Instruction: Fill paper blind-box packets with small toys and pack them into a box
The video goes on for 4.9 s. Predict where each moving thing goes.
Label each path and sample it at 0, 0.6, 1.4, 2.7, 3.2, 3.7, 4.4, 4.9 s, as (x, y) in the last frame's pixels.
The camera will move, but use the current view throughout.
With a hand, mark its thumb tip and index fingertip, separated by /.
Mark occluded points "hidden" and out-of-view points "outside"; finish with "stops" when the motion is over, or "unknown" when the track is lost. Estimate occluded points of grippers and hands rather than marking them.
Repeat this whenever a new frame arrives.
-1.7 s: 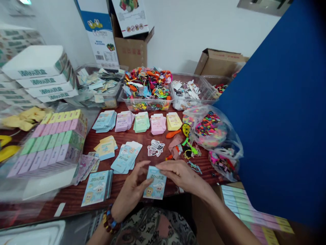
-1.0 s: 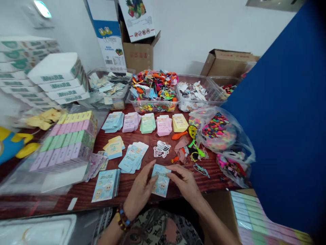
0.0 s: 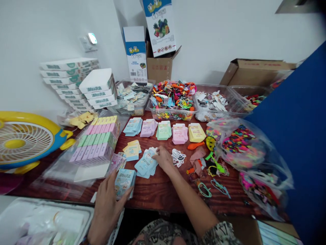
light blue blind box: (148, 161) (163, 186) (176, 191) (177, 203) (177, 200) (168, 174) (108, 177) (155, 170)
yellow and blue card: (132, 150) (132, 150) (132, 150) (132, 150) (132, 150) (132, 150) (133, 149) (166, 142)
left hand: (129, 185)/(117, 168) (169, 186)/(173, 175) (169, 184)/(170, 170) (174, 191)/(173, 178) (174, 190)/(177, 179) (166, 183)/(157, 159) (124, 175)/(109, 167) (162, 183)/(149, 167)
right hand: (154, 156)/(156, 152) (168, 172)/(171, 174) (180, 182)/(182, 171) (183, 184)/(176, 180) (184, 189)/(180, 184) (174, 167)/(175, 169) (135, 157)/(137, 144) (171, 142)/(171, 139)

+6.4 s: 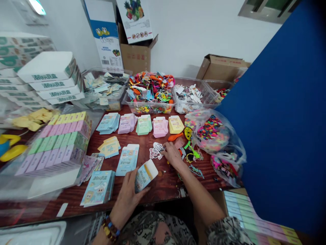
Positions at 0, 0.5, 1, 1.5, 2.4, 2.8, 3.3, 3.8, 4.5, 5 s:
light blue blind box: (146, 176) (146, 175) (145, 175) (146, 171) (164, 174) (168, 180) (165, 180) (166, 175) (163, 174) (161, 172)
teal toy glasses: (196, 171) (196, 171) (196, 171) (196, 171) (195, 170) (178, 178) hidden hidden hidden hidden
left hand: (146, 185)/(141, 168) (146, 184)/(140, 167) (146, 183)/(141, 167) (147, 182)/(141, 166) (161, 183)/(160, 165) (160, 188)/(164, 169) (162, 188)/(164, 169) (163, 185)/(162, 166) (162, 185)/(160, 166) (162, 181)/(158, 165)
right hand: (162, 152)/(163, 148) (162, 151)/(163, 149) (161, 152)/(162, 147) (163, 150)/(163, 150) (201, 173)/(197, 172) (186, 178)/(182, 179) (175, 172)/(168, 166) (175, 167)/(169, 161) (174, 171)/(170, 164) (186, 150)/(184, 151)

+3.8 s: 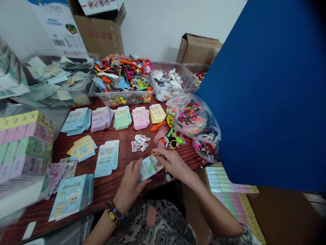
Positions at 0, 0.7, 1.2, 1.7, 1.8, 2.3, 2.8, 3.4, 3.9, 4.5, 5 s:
light blue blind box: (149, 167) (146, 167) (143, 165) (147, 165) (149, 164) (145, 166) (146, 164) (149, 162) (149, 163) (151, 163) (149, 159)
small gray-green toy: hidden hidden (169, 134) (167, 140) (157, 152) hidden hidden hidden hidden hidden hidden
yellow and orange plastic toy: hidden hidden hidden hidden hidden hidden hidden hidden hidden (190, 115) (155, 151)
left hand: (147, 178)/(144, 159) (146, 177)/(141, 159) (145, 173)/(139, 159) (149, 174)/(142, 158) (150, 174)/(143, 158) (146, 174)/(142, 157) (149, 173)/(142, 156) (150, 170)/(144, 154) (151, 171)/(146, 156) (152, 171)/(147, 156) (152, 167)/(145, 151)
right hand: (156, 158)/(150, 153) (155, 163)/(151, 157) (168, 139)/(166, 140) (167, 141)/(170, 143) (162, 146)/(165, 148) (154, 163)/(152, 168) (154, 158)/(147, 152) (158, 155)/(152, 146) (182, 117)/(184, 118) (190, 115)/(192, 119) (160, 149)/(158, 151)

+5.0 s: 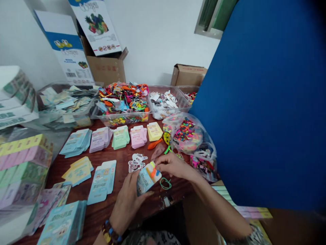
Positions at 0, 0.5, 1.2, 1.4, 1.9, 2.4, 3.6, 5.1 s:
light blue blind box: (147, 179) (137, 176) (127, 183) (128, 182) (134, 183) (135, 184) (138, 205) (138, 210)
yellow and orange plastic toy: (152, 171) (140, 171) (130, 177) (131, 177) hidden hidden hidden hidden
small pink plastic toy: (157, 174) (144, 168) (152, 172) (152, 169) (141, 178) hidden hidden hidden
left hand: (150, 188)/(143, 171) (144, 186)/(132, 172) (134, 189)/(122, 175) (135, 189)/(124, 174) (139, 191)/(132, 176) (141, 190)/(130, 175) (136, 201)/(133, 187) (137, 206)/(139, 186)
right hand: (157, 168)/(155, 171) (150, 175)/(147, 174) (156, 171)/(156, 170) (156, 170)/(156, 170) (143, 179)/(141, 181) (141, 188)/(138, 177) (144, 182)/(144, 187) (143, 192)/(139, 194)

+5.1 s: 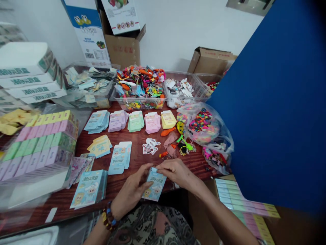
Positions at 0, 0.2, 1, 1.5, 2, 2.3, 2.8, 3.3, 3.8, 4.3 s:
light blue blind box: (154, 184) (153, 187) (154, 188) (153, 189) (153, 185) (153, 183) (151, 184) (84, 196) (83, 190) (83, 190)
light blue blind box: (120, 157) (120, 157) (120, 157) (120, 157) (120, 157) (120, 157) (120, 157) (120, 157) (118, 161) (128, 169)
left hand: (152, 182)/(154, 165) (152, 182)/(155, 167) (152, 184)/(155, 170) (152, 185)/(155, 169) (150, 179)/(152, 165) (150, 178)/(151, 162) (148, 179)/(149, 170) (75, 193)/(66, 177) (87, 198)/(77, 181) (116, 181)/(112, 165)
right hand: (158, 171)/(153, 172) (158, 173)/(154, 177) (157, 173)/(155, 178) (156, 178)/(152, 180) (159, 178)/(155, 171) (159, 175)/(157, 167) (156, 183)/(154, 166) (87, 221)/(86, 178) (116, 160)/(121, 148) (130, 159)/(136, 159)

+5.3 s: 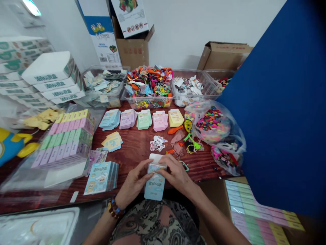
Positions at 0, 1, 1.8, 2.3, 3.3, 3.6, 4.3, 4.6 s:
light blue blind box: (155, 179) (156, 185) (155, 185) (156, 186) (127, 182) (140, 172) (144, 166) (147, 164)
yellow and blue card: (113, 142) (113, 142) (113, 142) (113, 142) (113, 143) (126, 144) (156, 159) (150, 160)
left hand: (153, 173)/(154, 161) (155, 178)/(155, 168) (155, 178)/(155, 163) (155, 177)/(158, 170) (138, 185)/(124, 164) (145, 179)/(134, 160) (147, 173)/(142, 157) (146, 173)/(142, 157)
right hand: (158, 170)/(159, 167) (163, 164)/(162, 169) (162, 174)/(154, 169) (161, 174)/(157, 171) (114, 151)/(115, 139) (131, 139)/(133, 141) (164, 158)/(163, 161) (158, 157)/(155, 155)

